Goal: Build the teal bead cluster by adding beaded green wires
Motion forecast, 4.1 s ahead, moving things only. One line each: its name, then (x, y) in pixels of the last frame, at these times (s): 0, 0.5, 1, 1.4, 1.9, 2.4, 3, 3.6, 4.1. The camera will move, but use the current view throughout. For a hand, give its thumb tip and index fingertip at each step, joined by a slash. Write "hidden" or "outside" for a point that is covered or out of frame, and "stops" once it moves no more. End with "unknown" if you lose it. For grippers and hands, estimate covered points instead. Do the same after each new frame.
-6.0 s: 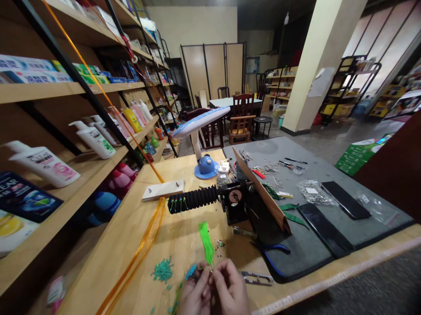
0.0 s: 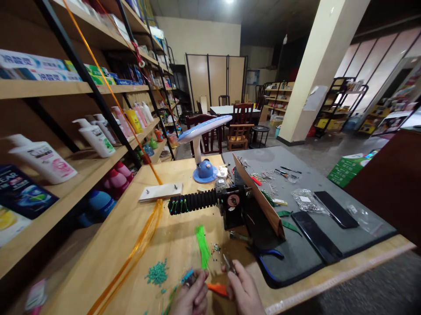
metal thread snips: (230, 267) (216, 279) (214, 278) (214, 278) (215, 277) (243, 271) (242, 267) (248, 272) (253, 276)
right hand: (227, 269)/(223, 276) (215, 283)/(213, 286) (213, 280)/(211, 288) (212, 281)/(213, 289) (213, 280)/(213, 292) (240, 267)/(240, 270) (244, 270)/(239, 264) (237, 259)/(232, 262) (217, 270)/(217, 280)

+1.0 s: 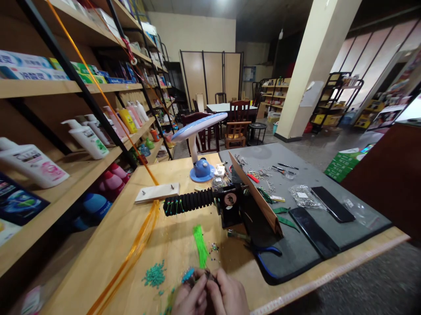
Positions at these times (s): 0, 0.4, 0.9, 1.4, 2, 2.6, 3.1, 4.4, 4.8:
metal thread snips: (212, 278) (212, 278) (213, 277) (241, 269) (240, 266) (246, 270) (251, 274) stops
right hand: (211, 280)/(210, 288) (210, 281)/(211, 288) (211, 280)/(211, 291) (238, 266)/(239, 268) (242, 268)/(237, 262) (235, 257)/(230, 261) (215, 270)/(215, 280) stops

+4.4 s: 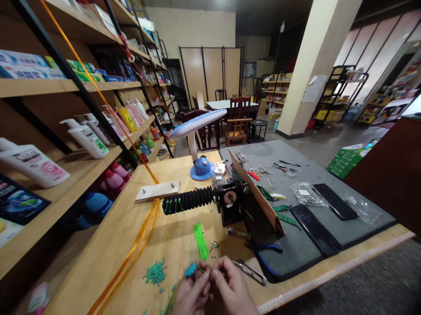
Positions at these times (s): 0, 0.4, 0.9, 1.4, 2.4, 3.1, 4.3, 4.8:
teal bead cluster on green wires: (191, 270) (190, 269) (191, 269) (190, 269) (190, 270) (194, 266) (197, 235) (204, 230)
right hand: (213, 268)/(214, 278) (214, 268)/(214, 278) (214, 269)/(213, 278) (214, 268)/(213, 277) (214, 266)/(215, 276) (217, 264)/(217, 273) (227, 228)/(220, 245) (224, 219)/(222, 240)

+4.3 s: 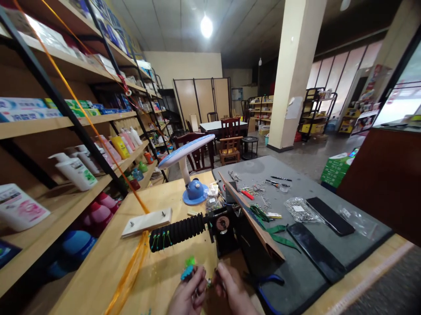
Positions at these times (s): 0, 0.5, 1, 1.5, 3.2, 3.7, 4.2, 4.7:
teal bead cluster on green wires: (187, 273) (196, 266) (200, 261) (201, 255) stops
left hand: (201, 267)/(202, 271) (212, 261)/(208, 267) (216, 254)/(212, 264) (217, 252)/(214, 258) stops
right hand: (220, 260)/(214, 283) (218, 249)/(217, 276) (221, 247)/(219, 268) (223, 243)/(221, 256) (222, 242)/(221, 258) (221, 245)/(220, 256) (218, 244)/(219, 239) (216, 245)/(217, 241)

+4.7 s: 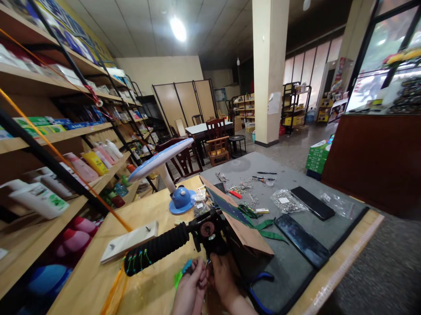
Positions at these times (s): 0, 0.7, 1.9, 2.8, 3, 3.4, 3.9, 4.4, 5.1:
teal bead cluster on green wires: (187, 266) (187, 266) (188, 265) (188, 266) (188, 266) (187, 266) (186, 268) (178, 283) (159, 303)
left hand: (203, 259)/(200, 268) (203, 259)/(200, 268) (203, 258)/(200, 269) (203, 259)/(200, 268) (203, 258)/(200, 270) (203, 259)/(201, 268) (202, 259)/(199, 267) (192, 273)/(189, 277) (170, 298)/(172, 300)
right hand: (205, 253)/(207, 247) (207, 255)/(208, 263) (206, 254)/(207, 262) (208, 253)/(207, 262) (206, 257)/(208, 263) (209, 253)/(208, 265) (210, 248)/(209, 266) (208, 264)/(209, 271) (212, 266)/(214, 263)

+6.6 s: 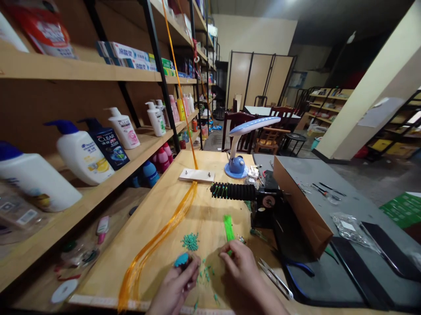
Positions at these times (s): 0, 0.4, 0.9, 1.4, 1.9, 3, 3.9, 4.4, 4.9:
teal bead cluster on green wires: (182, 260) (192, 247) (192, 246) (189, 247) (189, 247) (189, 247) (186, 246) (186, 245) (186, 241)
beaded green wire: (220, 256) (209, 257) (207, 256) (206, 255) (206, 255) (206, 256) (204, 252) (202, 251) (203, 246)
left hand: (199, 259)/(199, 264) (208, 250)/(206, 250) (209, 247)/(207, 248) (204, 247)/(204, 246) (203, 248)/(203, 247) (204, 248)/(203, 248) (205, 246)/(201, 246) (204, 245)/(200, 242) (204, 240)/(199, 236)
right hand: (223, 253)/(222, 259) (208, 252)/(213, 260) (205, 254)/(208, 260) (202, 250)/(207, 260) (201, 250)/(206, 259) (203, 249)/(207, 260) (210, 243)/(202, 256) (200, 249)/(205, 256) (201, 246)/(205, 255)

